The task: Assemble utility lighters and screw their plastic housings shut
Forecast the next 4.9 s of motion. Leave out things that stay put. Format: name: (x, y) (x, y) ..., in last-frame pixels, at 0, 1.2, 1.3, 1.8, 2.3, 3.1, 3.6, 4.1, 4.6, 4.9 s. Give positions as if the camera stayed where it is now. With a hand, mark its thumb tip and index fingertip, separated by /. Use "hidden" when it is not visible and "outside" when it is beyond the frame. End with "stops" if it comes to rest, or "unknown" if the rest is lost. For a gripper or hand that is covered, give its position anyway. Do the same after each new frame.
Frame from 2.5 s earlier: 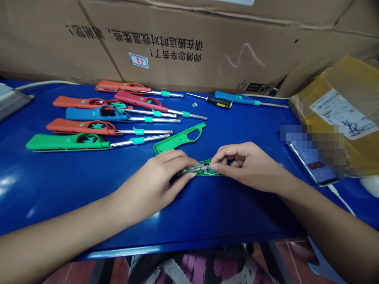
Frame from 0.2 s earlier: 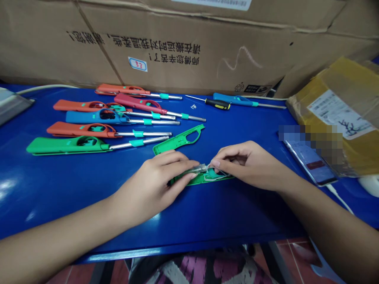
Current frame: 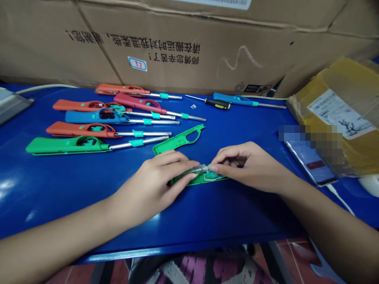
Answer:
green lighter body with metal nozzle: (205, 176) (196, 182) (195, 182) (195, 179) (197, 177) (206, 172) stops
clear fuel cartridge: (194, 170) (187, 181) (186, 181) (183, 181) (187, 181) (191, 175) (192, 177) (192, 177) hidden hidden
left hand: (194, 176)/(204, 168) (192, 190)/(196, 166) (190, 194)/(196, 169) (191, 189)/(197, 173) (189, 177)/(197, 166) (195, 186)/(210, 180) (196, 187)/(208, 178) (196, 188)/(207, 179) (199, 188)/(206, 178) (196, 190)/(208, 179)
right hand: (210, 168)/(210, 173) (202, 182)/(197, 177) (202, 184)/(197, 178) (201, 186)/(192, 175) (200, 184)/(195, 170) (221, 175)/(219, 171) (221, 174)/(218, 174) (222, 172)/(217, 174) stops

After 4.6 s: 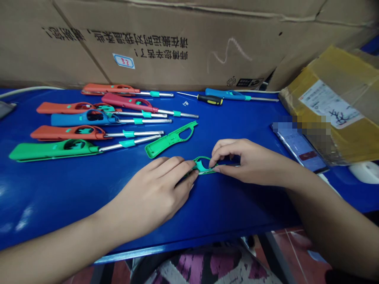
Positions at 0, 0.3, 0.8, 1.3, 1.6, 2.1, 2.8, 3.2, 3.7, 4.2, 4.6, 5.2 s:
green lighter body with metal nozzle: (200, 168) (200, 168) (200, 169) (200, 169) (195, 172) stops
green housing cover half: (171, 139) (171, 139) (171, 139) (171, 139) (171, 139) (172, 140) (175, 134) (191, 149) (192, 169) stops
left hand: (192, 185)/(199, 175) (189, 188)/(200, 177) (191, 188)/(199, 177) (191, 191)/(200, 178) (180, 174)/(190, 165) (172, 152)/(168, 138) (164, 145)/(168, 140) (175, 163)/(183, 146) (180, 183)/(183, 170) stops
right hand: (216, 168)/(211, 171) (216, 168)/(211, 171) (218, 169)/(212, 173) (213, 167)/(204, 166) (215, 146)/(210, 144) (225, 177)/(223, 168) (218, 158)/(216, 151) (218, 152)/(219, 151) (223, 171)/(219, 170) (223, 169)/(221, 170) stops

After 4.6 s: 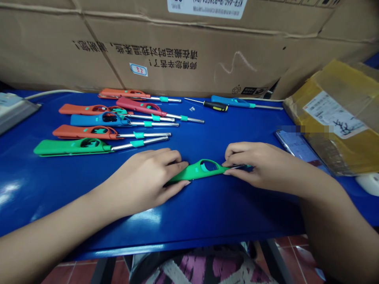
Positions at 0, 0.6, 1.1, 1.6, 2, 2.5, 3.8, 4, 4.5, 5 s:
green lighter body with metal nozzle: (198, 174) (198, 174) (198, 171) (200, 164) (200, 164) (200, 165) (202, 172) (203, 172) (203, 173) (204, 166)
green housing cover half: (197, 170) (197, 170) (196, 168) (198, 160) (198, 160) (198, 161) (201, 167) (202, 168) (201, 170) (202, 163)
left hand: (185, 181)/(188, 169) (185, 182)/(187, 170) (187, 179)/(187, 164) (188, 172)/(187, 160) (186, 172)/(186, 164) (186, 171)/(189, 165) (191, 177)/(195, 169) (191, 177)/(196, 168) (191, 178)/(197, 170) (189, 174)/(197, 163)
right hand: (227, 172)/(225, 174) (227, 171)/(226, 174) (221, 170)/(222, 167) (218, 164)/(214, 158) (218, 164)/(213, 160) (218, 168)/(214, 164) (219, 170)/(213, 171) (219, 173)/(212, 173) (215, 176)/(211, 172) (217, 166)/(219, 163)

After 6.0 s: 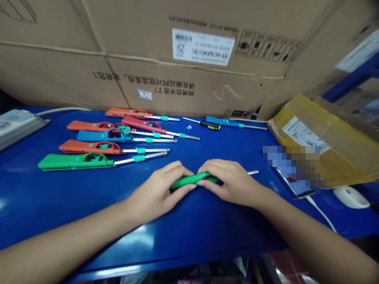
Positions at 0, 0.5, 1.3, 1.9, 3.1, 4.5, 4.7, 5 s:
green lighter body with metal nozzle: (194, 181) (190, 177) (191, 173) (199, 173) (190, 172) stops
green housing cover half: (193, 178) (189, 174) (190, 170) (198, 172) (190, 174) stops
black and yellow screwdriver: (206, 125) (206, 125) (206, 125) (204, 124) (231, 129) (233, 133) stops
small silver screw: hidden hidden hidden hidden hidden (189, 127) (189, 124) (188, 119)
left hand: (193, 186)/(196, 181) (191, 180)/(188, 183) (188, 173)/(193, 171) (182, 174)/(189, 166) (184, 179)/(174, 183) (191, 125)/(188, 123) unknown
right hand: (200, 182)/(200, 180) (197, 181)/(194, 177) (200, 170)/(200, 172) (206, 129)/(206, 121) (233, 135)/(233, 132) (234, 134)/(232, 128) stops

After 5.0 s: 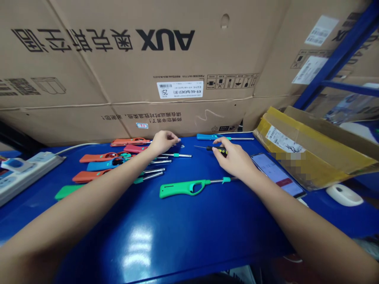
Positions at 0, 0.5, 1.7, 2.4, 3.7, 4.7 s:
green lighter body with metal nozzle: (185, 188) (185, 188) (185, 188) (185, 188) (185, 188) (198, 204)
green housing cover half: (185, 190) (185, 190) (185, 190) (185, 190) (185, 190) (198, 207)
black and yellow screwdriver: (215, 149) (190, 157) (182, 152) (193, 159) (191, 168) (170, 187)
small silver screw: (179, 140) (166, 170) (167, 180) (169, 177) (167, 191) (161, 211)
left hand: (181, 136)/(180, 136) (163, 166)/(162, 167) (166, 180)/(165, 176) (169, 182)/(167, 177) (174, 197)/(176, 181) (182, 217)/(186, 204)
right hand: (215, 150)/(214, 145) (199, 153)/(196, 155) (193, 151)/(193, 150) (201, 150)/(199, 153) (200, 154)/(200, 162) (182, 180)/(186, 184)

